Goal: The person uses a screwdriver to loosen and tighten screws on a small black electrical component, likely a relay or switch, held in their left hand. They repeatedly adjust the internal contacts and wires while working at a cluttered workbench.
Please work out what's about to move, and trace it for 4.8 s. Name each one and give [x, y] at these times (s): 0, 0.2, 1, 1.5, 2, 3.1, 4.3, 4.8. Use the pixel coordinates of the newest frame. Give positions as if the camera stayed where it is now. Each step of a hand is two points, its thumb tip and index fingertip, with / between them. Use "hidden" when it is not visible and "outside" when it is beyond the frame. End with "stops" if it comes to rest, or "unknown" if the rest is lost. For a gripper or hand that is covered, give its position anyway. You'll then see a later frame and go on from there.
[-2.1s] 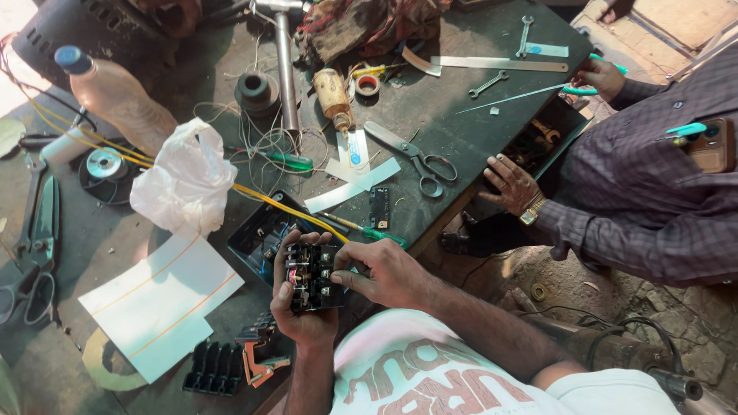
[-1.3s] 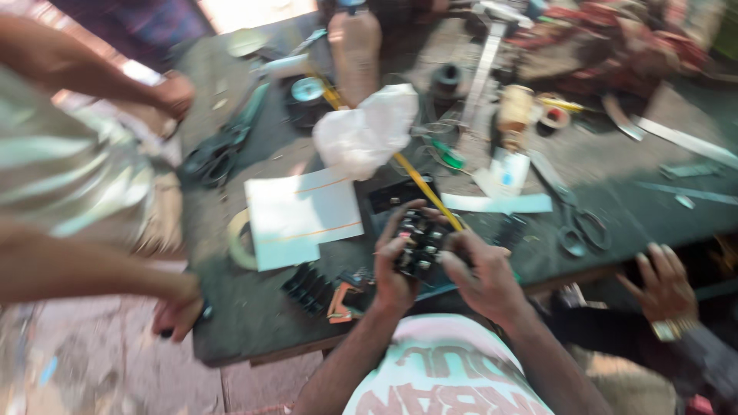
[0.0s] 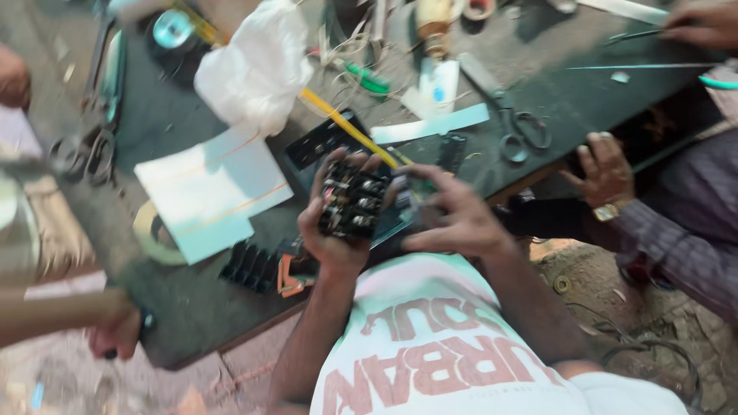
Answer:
black relay block with metal contacts: [353, 202] [354, 205] [353, 205] [359, 212] [357, 211] [370, 213] [380, 191] [383, 185]
black ribbed plastic contact cover: [402, 201] [466, 184] [480, 183] [446, 194] [433, 175] stops
left hand: [315, 204]/[340, 154] [316, 202]/[343, 156] [307, 192]/[348, 154] [324, 215]/[355, 162] [310, 198]/[356, 162] [326, 196]/[369, 162] [341, 174]/[385, 143] [342, 167]/[384, 132]
right hand: [414, 246]/[404, 175] [504, 197]/[427, 182] [528, 189]/[441, 184] [444, 228]/[446, 167] [425, 214]/[436, 162] [442, 204]/[430, 188] [478, 179]/[468, 188] [579, 112]/[573, 143]

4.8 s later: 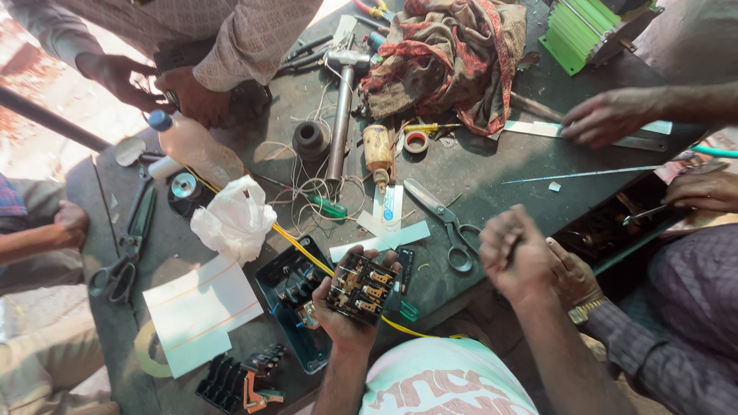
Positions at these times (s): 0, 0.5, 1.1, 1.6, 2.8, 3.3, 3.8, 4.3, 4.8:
black relay block with metal contacts: [361, 288] [370, 278] [368, 288] [355, 308] [346, 316] [348, 317] stops
black ribbed plastic contact cover: [403, 276] [403, 276] [403, 276] [403, 276] [403, 276] [410, 278] [422, 272] [462, 273] [443, 273]
left hand: [327, 277]/[357, 246] [337, 267]/[366, 238] [334, 280]/[362, 249] [320, 299]/[352, 267] [312, 309]/[345, 277] [315, 309]/[347, 277] stops
right hand: [507, 213]/[509, 236] [422, 301]/[437, 306] [437, 277]/[451, 285] [446, 279]/[452, 280] [430, 321]/[429, 264] [432, 315]/[431, 266] [439, 280]/[441, 266] [478, 256]/[486, 257] [465, 262]/[463, 259]

